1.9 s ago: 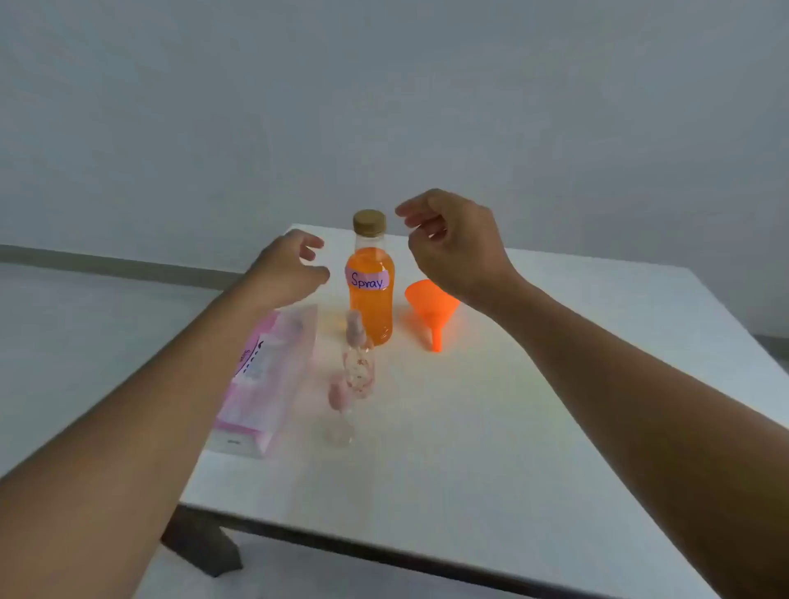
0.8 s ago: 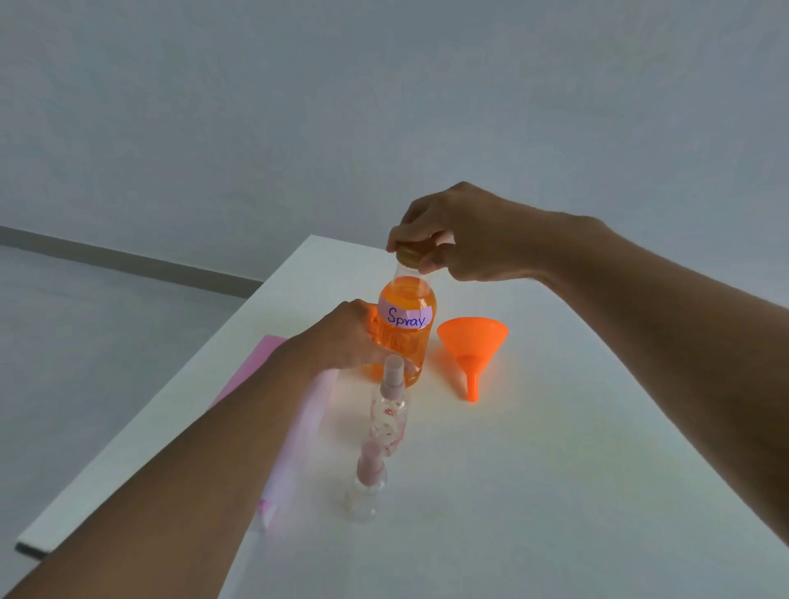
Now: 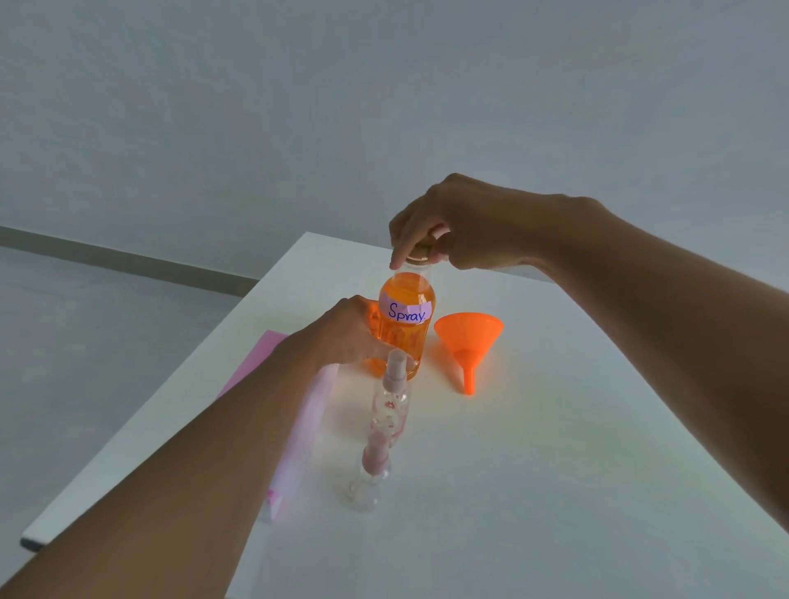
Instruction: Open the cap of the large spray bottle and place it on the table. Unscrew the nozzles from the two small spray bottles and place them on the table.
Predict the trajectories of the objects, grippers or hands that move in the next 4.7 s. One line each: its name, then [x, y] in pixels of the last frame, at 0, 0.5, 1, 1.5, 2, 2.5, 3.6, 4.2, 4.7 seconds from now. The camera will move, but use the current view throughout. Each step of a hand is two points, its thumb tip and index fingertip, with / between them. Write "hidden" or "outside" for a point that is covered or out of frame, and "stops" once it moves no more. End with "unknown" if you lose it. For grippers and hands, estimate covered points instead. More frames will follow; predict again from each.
gold bottle cap: [417, 249] [411, 245] [436, 329] [459, 407] stops
small clear bottle with red print: [391, 413] [391, 413] [391, 413] [391, 413] [404, 387] [568, 396] [610, 468] [605, 467] [624, 475]
pale pink spray nozzle with tube: [396, 371] [396, 371] [396, 371] [396, 371] [412, 338] [661, 384] [687, 448] [678, 441] [704, 452]
left hand: [418, 358]/[399, 337] [416, 357]/[400, 337] [416, 367]/[405, 346] [350, 398]/[381, 364] [423, 410]/[415, 371] [613, 433]/[598, 378] [645, 485]/[626, 448] [634, 476]/[615, 441] [649, 484]/[628, 445]
right hand: [440, 253]/[383, 250] [404, 253]/[385, 244] [476, 329]/[494, 325] [451, 427]/[449, 407] [498, 435]/[492, 418] [645, 385]/[645, 373] [695, 415]/[657, 437] [671, 444]/[669, 407] [687, 445]/[681, 412]

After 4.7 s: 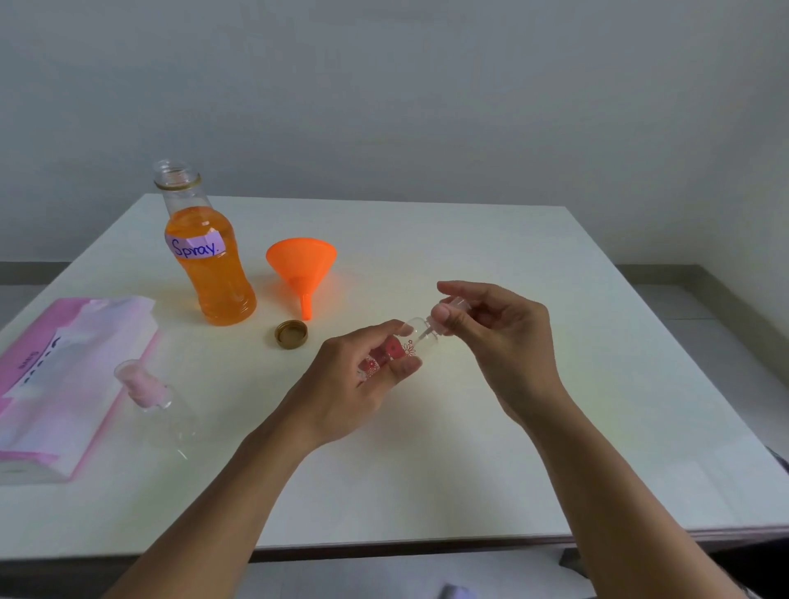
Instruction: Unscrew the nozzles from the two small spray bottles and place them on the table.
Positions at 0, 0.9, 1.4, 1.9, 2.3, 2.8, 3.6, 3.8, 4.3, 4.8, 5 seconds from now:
small clear bottle with red print: [394, 350] [397, 345] [400, 356] [420, 351] [485, 356] [560, 345] stops
pale pink spray nozzle with tube: [450, 312] [450, 308] [493, 300] [608, 307] [602, 335] [599, 336] stops
small plain clear bottle: [174, 426] [174, 426] [174, 426] [174, 426] [174, 426] [174, 426] [174, 426] [191, 416] [231, 394] [337, 362] [351, 361]
pink spray nozzle with tube: [142, 384] [142, 384] [142, 384] [142, 384] [142, 384] [142, 384] [142, 384] [142, 384] [239, 349] [386, 326] [390, 325]
left hand: [416, 352]/[412, 325] [420, 350]/[420, 322] [418, 365]/[416, 338] [444, 366]/[427, 336] [513, 370]/[486, 337] [583, 367]/[558, 328] [339, 433]/[317, 398] [210, 437]/[121, 423] [276, 386]/[250, 366] [366, 369]/[364, 337] [373, 363]/[378, 365]
right hand: [437, 310]/[442, 283] [445, 318]/[446, 278] [473, 313]/[472, 281] [604, 300]/[593, 298] [583, 342]/[596, 326] [589, 349]/[595, 322] [504, 436]/[491, 410] [399, 445]/[390, 410] [363, 421]/[353, 400] [364, 330]/[374, 343] [375, 333]/[379, 346]

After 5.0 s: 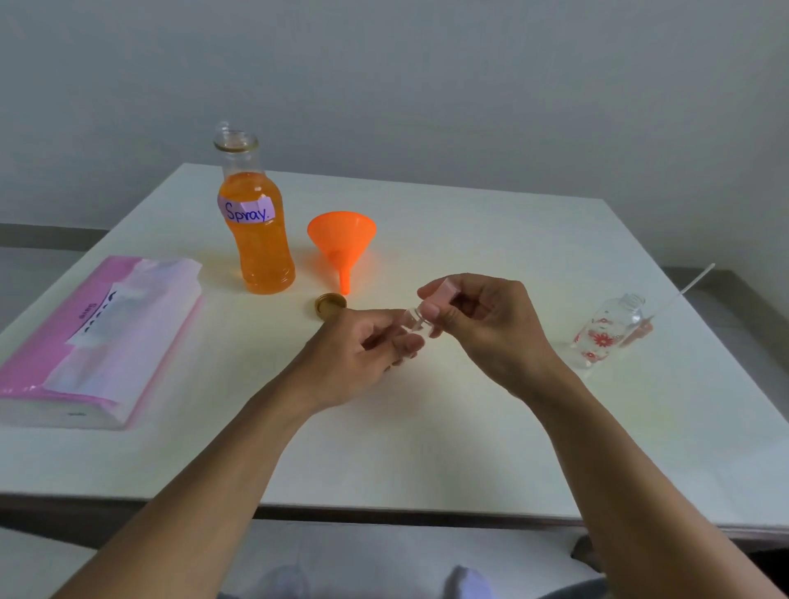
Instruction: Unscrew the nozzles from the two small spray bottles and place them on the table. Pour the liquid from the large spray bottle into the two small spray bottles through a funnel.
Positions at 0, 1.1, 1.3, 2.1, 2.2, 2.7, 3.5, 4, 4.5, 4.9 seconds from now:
small plain clear bottle: [394, 333] [415, 350] [411, 347] [418, 339] [412, 330] [397, 310] [471, 324] stops
pink spray nozzle with tube: [439, 299] [470, 333] [473, 328] [491, 318] [503, 317] [495, 310] stops
left hand: [420, 335]/[421, 339] [441, 362]/[439, 333] [439, 357]/[439, 322] [437, 349]/[432, 314] [434, 341]/[430, 312] [418, 321]/[401, 298] [488, 340]/[466, 309] [350, 375]/[356, 335] [254, 243]/[202, 190] [288, 236]/[233, 189]
right hand: [423, 306]/[425, 319] [455, 320]/[455, 325] [464, 338]/[457, 325] [492, 328]/[465, 301] [506, 328]/[480, 299] [499, 303]/[492, 305] [511, 368]/[522, 346] [420, 423]/[416, 395] [333, 259]/[372, 238] [306, 216]/[368, 233]

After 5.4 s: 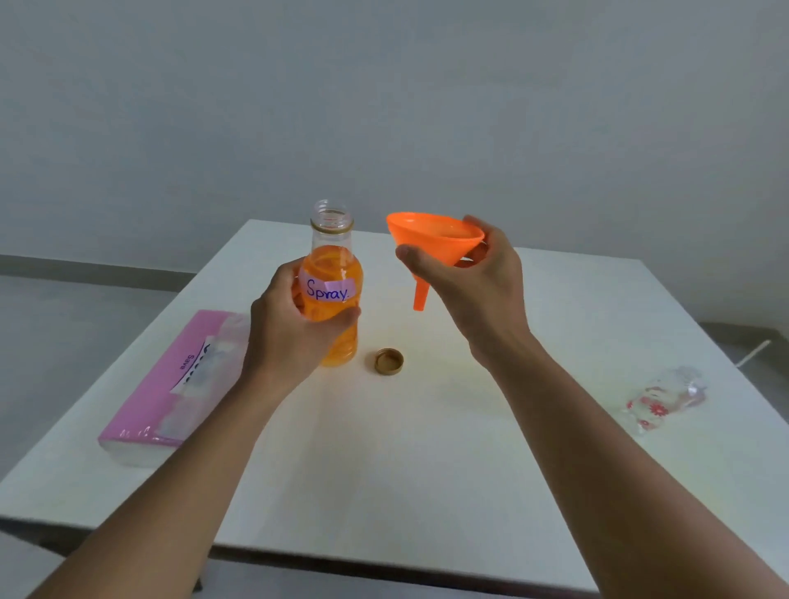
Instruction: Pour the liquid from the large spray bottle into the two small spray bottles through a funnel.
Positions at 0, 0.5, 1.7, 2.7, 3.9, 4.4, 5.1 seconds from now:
large bottle labeled Spray: [332, 293] [410, 345] [449, 288] [461, 281] [466, 278] stops
orange funnel: [433, 245] [585, 298] [565, 327] [564, 324] [566, 324] [570, 323] [573, 323]
left hand: [358, 307]/[317, 261] [436, 370]/[404, 313] [448, 325]/[448, 250] [436, 306]/[471, 237] [441, 300]/[479, 231] [438, 296]/[477, 226] [435, 294]/[477, 226]
right hand: [404, 245]/[466, 213] [573, 325]/[609, 263] [540, 369]/[595, 295] [540, 368]/[590, 291] [543, 367]/[592, 290] [552, 369]/[592, 289] [556, 366]/[596, 287]

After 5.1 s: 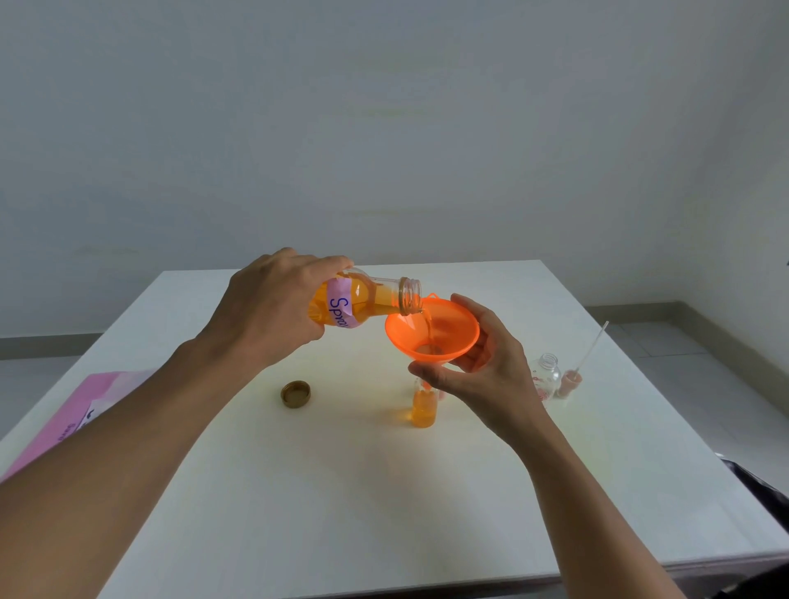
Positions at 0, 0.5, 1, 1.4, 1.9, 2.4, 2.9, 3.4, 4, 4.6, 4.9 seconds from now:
large bottle labeled Spray: [337, 301] [337, 302] [340, 307] [341, 319] [339, 318] [396, 316] [445, 311] [459, 299] [467, 291] stops
orange funnel: [433, 333] [432, 333] [431, 329] [431, 324] [448, 310] [595, 288] [580, 310] [574, 324] [575, 325] [570, 323] [567, 323]
left hand: [312, 325]/[340, 258] [312, 325]/[341, 257] [331, 338]/[339, 266] [349, 350]/[331, 278] [352, 350]/[326, 275] [410, 350]/[388, 272] [451, 345]/[440, 273] [441, 323]/[462, 257] [437, 308]/[471, 250] stops
right hand: [414, 376]/[451, 298] [414, 375]/[450, 298] [414, 371]/[449, 292] [416, 365]/[451, 289] [423, 346]/[469, 273] [583, 309]/[625, 255] [562, 336]/[605, 277] [548, 362]/[596, 291] [548, 363]/[598, 291] [541, 360]/[593, 291] [538, 360]/[591, 292]

